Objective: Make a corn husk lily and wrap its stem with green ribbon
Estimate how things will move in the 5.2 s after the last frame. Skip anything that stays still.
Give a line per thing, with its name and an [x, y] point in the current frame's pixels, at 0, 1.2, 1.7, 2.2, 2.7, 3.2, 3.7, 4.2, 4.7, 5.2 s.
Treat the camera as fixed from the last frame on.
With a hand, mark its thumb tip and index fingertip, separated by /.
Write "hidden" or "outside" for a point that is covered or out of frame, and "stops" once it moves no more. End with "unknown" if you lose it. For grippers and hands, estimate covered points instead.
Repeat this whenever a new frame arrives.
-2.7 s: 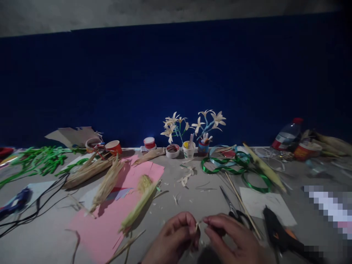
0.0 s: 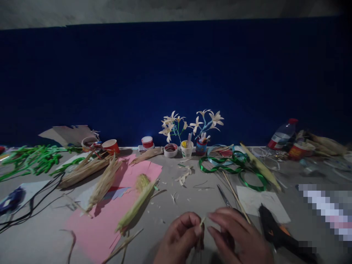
small corn husk strip: [202, 224] [199, 225] [198, 220] [200, 222] [206, 239] [207, 236] [203, 231] [204, 230] [200, 226] [197, 227]
left hand: [201, 227]/[198, 234] [197, 224]/[197, 229] [197, 220]/[195, 223] [201, 220]/[201, 228] [206, 239]/[206, 241] [209, 238]/[202, 240] [204, 231]/[200, 238] [204, 231]/[201, 237] [195, 227]/[197, 234] [198, 227]/[196, 234]

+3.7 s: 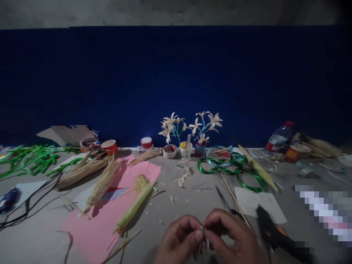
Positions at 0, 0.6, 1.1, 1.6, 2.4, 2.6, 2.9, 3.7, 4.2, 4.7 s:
small corn husk strip: [202, 232] [203, 230] [199, 227] [196, 227] [206, 247] [208, 252] [210, 249] [211, 243] [206, 226] [207, 227]
left hand: [203, 231]/[199, 238] [203, 231]/[200, 237] [194, 227]/[196, 234] [197, 227]/[195, 235] [208, 255]/[208, 260] [207, 260]/outside [213, 253]/[208, 254] [212, 254]/[203, 256] [198, 228]/[211, 233] [198, 228]/[203, 237]

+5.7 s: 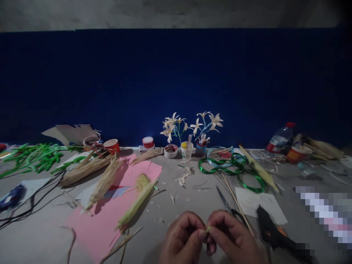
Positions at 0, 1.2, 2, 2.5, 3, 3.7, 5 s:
small corn husk strip: [207, 230] [205, 233] [210, 227] [211, 233] [209, 234] [209, 238] [208, 240]
left hand: [205, 228]/[202, 235] [204, 228]/[205, 235] [190, 219]/[189, 212] [202, 230]/[200, 209] [201, 229]/[200, 208] [204, 232]/[202, 208] [208, 235]/[206, 217]
right hand: [209, 226]/[210, 233] [209, 229]/[208, 230] [216, 218]/[217, 224] [213, 225]/[214, 235] [213, 225]/[214, 236] [218, 230]/[216, 240] unknown

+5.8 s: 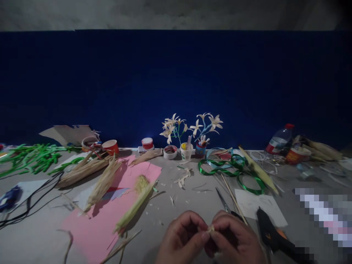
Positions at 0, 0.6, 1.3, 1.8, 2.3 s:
left hand: [208, 233]/[205, 236] [208, 230]/[202, 237] [209, 237]/[208, 239] [208, 236]/[207, 245] [210, 236]/[207, 245]

